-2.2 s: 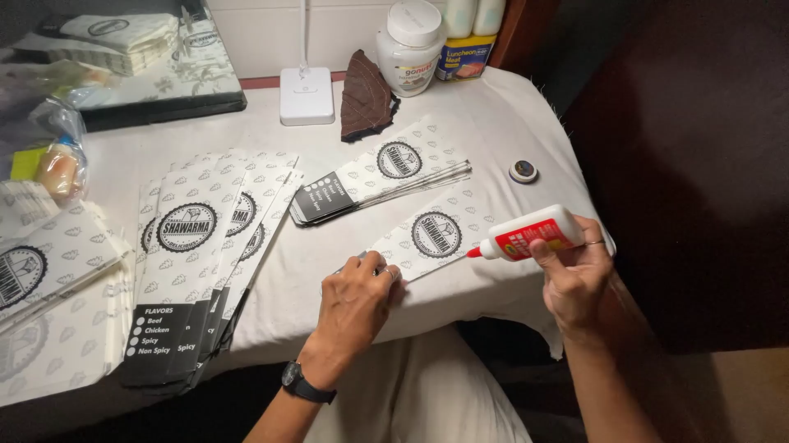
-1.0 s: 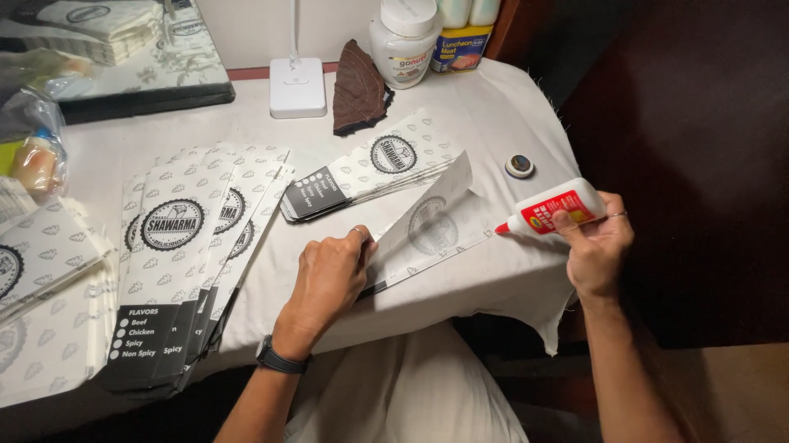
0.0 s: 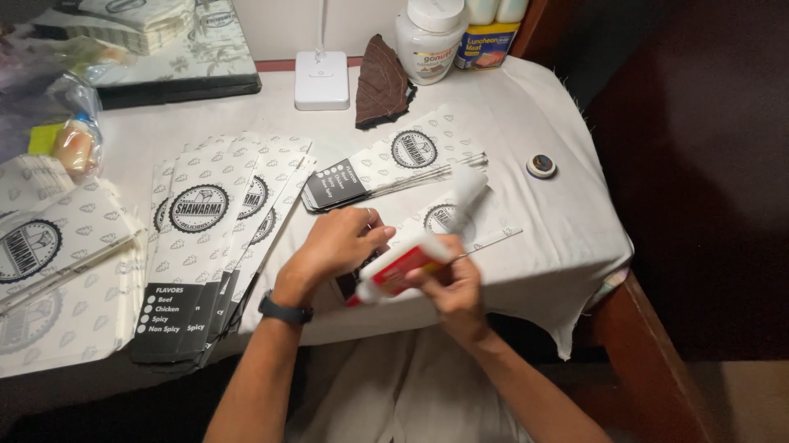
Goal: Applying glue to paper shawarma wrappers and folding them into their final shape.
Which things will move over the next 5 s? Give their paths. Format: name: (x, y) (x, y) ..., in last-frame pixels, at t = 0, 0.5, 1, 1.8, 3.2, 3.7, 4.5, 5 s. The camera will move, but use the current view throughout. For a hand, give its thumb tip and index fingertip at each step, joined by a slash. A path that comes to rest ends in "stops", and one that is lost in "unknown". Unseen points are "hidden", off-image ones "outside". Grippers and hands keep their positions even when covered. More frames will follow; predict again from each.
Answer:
white glue bottle with red nozzle: (401, 267) (566, 210) (559, 207) (559, 207) (497, 232) (568, 219) (403, 256) (543, 213)
printed shawarma paper wrapper: (434, 228) (430, 237) (428, 236) (413, 213) (406, 170) stops
printed shawarma paper wrapper: (192, 240) (192, 240) (192, 240) (215, 220) (430, 237) (429, 237) (429, 214) (424, 237)
left hand: (389, 231)/(384, 242) (434, 314)/(421, 261) (403, 302)/(386, 273) (143, 287)/(132, 283) (374, 254)/(367, 256) (369, 251)/(361, 254) (367, 244)/(369, 247) (382, 284)/(378, 267)
right hand: (412, 271)/(427, 245) (547, 224)/(560, 193) (504, 243)/(527, 217) (428, 230)/(426, 218) (485, 253)/(509, 235) (561, 229)/(592, 227) (399, 274)/(416, 250) (554, 209)/(563, 184)

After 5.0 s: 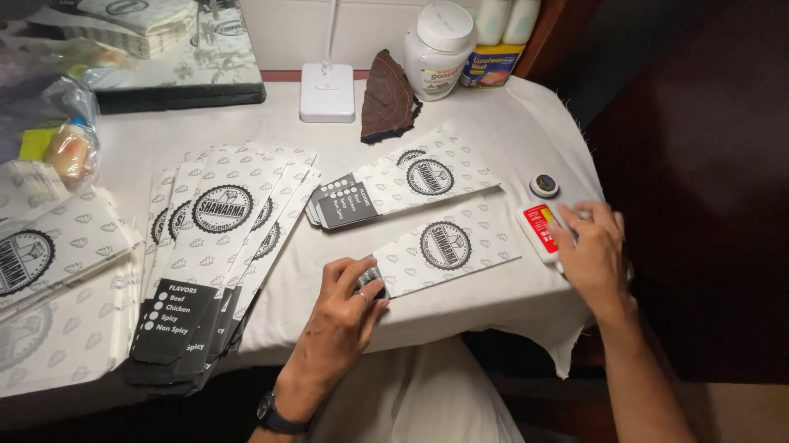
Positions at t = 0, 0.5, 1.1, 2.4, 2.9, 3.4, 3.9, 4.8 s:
printed shawarma paper wrapper: (427, 253) (423, 254) (423, 253) (420, 254) (418, 258) (415, 257) (424, 262) (409, 189)
printed shawarma paper wrapper: (210, 239) (210, 239) (210, 239) (210, 239) (210, 239) (210, 239) (210, 239) (189, 248)
left hand: (385, 301)/(382, 284) (358, 307)/(364, 293) (361, 304)/(375, 295) (364, 322)/(377, 295) (388, 267)/(380, 256) (380, 299)/(344, 265) (385, 324)/(371, 289) (195, 293)/(168, 278)
right hand: (553, 227)/(562, 202) (483, 271)/(473, 262) (485, 268)/(475, 260) (422, 273)/(425, 252) (423, 275)/(420, 226) (402, 305)/(418, 228) (468, 204)/(489, 199) (445, 202)/(429, 190)

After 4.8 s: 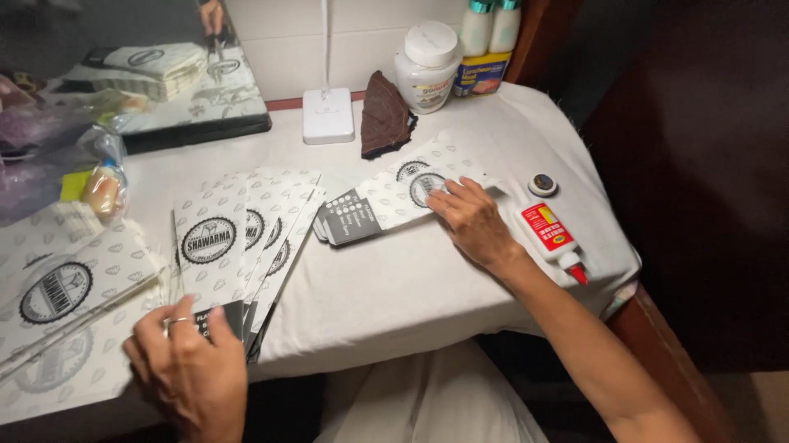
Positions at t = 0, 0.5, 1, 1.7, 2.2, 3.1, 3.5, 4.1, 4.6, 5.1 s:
white glue bottle with red nozzle: (549, 233) (544, 229) (593, 227) (531, 255) (549, 246) (416, 280) (557, 236) stops
printed shawarma paper wrapper: (207, 271) (430, 259) (431, 261) (437, 259) (438, 258) (427, 249) (430, 261) stops
left hand: (215, 312)/(190, 300) (396, 302)/(385, 281) (417, 306)/(394, 279) (388, 274)/(383, 281) (388, 266)/(380, 271) (379, 268)/(375, 268) (393, 305)/(393, 296) (390, 300)/(391, 295) (378, 306)/(391, 300) (383, 302)/(407, 295)
right hand: (444, 211)/(427, 200) (543, 239)/(569, 206) (588, 239)/(598, 225) (520, 267)/(550, 247) (539, 254)/(566, 240) (421, 288)/(431, 277) (562, 228)/(566, 218) (486, 273)/(477, 267) (485, 270)/(479, 267) (483, 271)/(457, 272)

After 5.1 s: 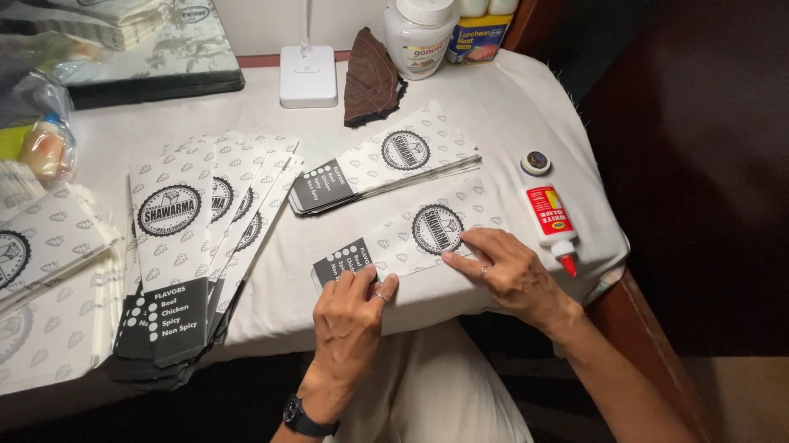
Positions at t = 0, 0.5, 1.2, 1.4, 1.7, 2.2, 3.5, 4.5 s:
printed shawarma paper wrapper: (417, 239) (413, 239) (415, 240) (417, 240) (412, 241) (418, 237) (401, 181) (392, 169)
printed shawarma paper wrapper: (171, 242) (171, 242) (171, 242) (171, 242) (171, 242) (171, 242) (409, 265) (180, 237)
left hand: (366, 282)/(391, 275) (373, 291)/(391, 276) (413, 250)/(405, 218) (399, 268)/(363, 238) (359, 288)/(322, 259) (370, 280)/(324, 251) (419, 317)/(411, 275) (142, 267)/(127, 246)
right hand: (473, 252)/(446, 252) (403, 272)/(409, 264) (447, 247)/(446, 199) (451, 243)/(455, 187) (422, 258)/(435, 191) (435, 242)/(466, 179) (412, 181)/(417, 191) (456, 259)/(451, 253)

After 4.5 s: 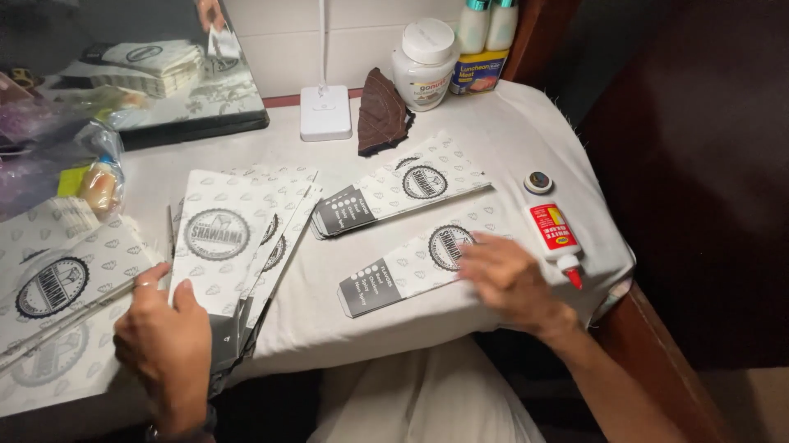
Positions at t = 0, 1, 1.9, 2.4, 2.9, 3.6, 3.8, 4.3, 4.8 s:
white glue bottle with red nozzle: (555, 234) (524, 249) (506, 254) (395, 283) (541, 231) stops
printed shawarma paper wrapper: (429, 260) (442, 257) (436, 248) (430, 236) (436, 260) (414, 260) stops
left hand: (181, 288)/(170, 270) (402, 272)/(401, 274) (394, 253)/(391, 259) (385, 251)/(389, 256) (389, 307)/(383, 296) (344, 310)/(357, 295) (348, 309)/(359, 295) (348, 305)/(365, 294) (353, 308)/(374, 296)
right hand: (466, 275)/(460, 270) (517, 264)/(546, 238) (493, 267)/(519, 243) (394, 293)/(411, 267) (539, 224)/(563, 195) (475, 277)/(469, 268) (476, 276)/(470, 269) (477, 276)/(472, 268) (466, 280)/(458, 277)

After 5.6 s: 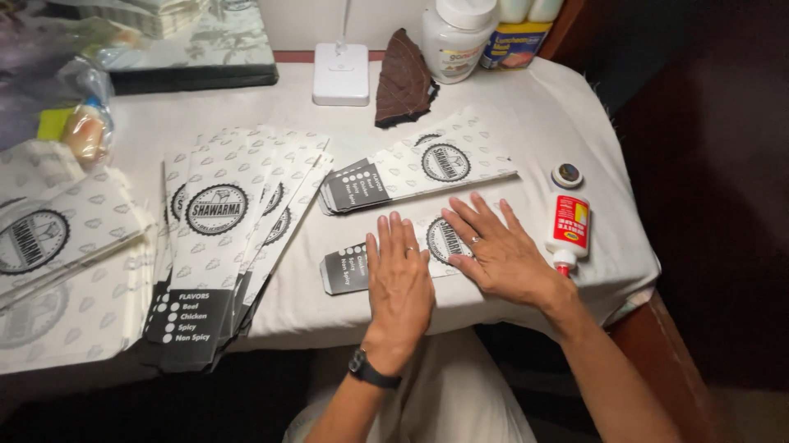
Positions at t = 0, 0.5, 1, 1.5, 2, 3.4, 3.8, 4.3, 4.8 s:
white glue bottle with red nozzle: (570, 226) (570, 226) (570, 226) (570, 226) (570, 226) (570, 226) (572, 224) (569, 227) (628, 244)
printed shawarma paper wrapper: (430, 249) (429, 246) (430, 244) (423, 166) (437, 172) (417, 162) stops
printed shawarma paper wrapper: (210, 242) (210, 242) (210, 242) (428, 250) (425, 253) (415, 287) (422, 286) (219, 237) (238, 241)
left hand: (425, 252)/(407, 223) (377, 275)/(335, 248) (371, 276)/(330, 244) (429, 296)/(436, 252) (431, 297)/(436, 255) (439, 314)/(432, 289) (433, 309)/(436, 314) (188, 242)/(178, 210) (415, 282)/(411, 285)
right hand: (448, 259)/(444, 213) (430, 275)/(472, 202) (482, 290)/(534, 241) (456, 189)/(445, 165) (489, 178)/(463, 178) (544, 270)/(545, 268) (585, 243)/(596, 231) (556, 223)/(570, 220) (642, 246)/(654, 238)

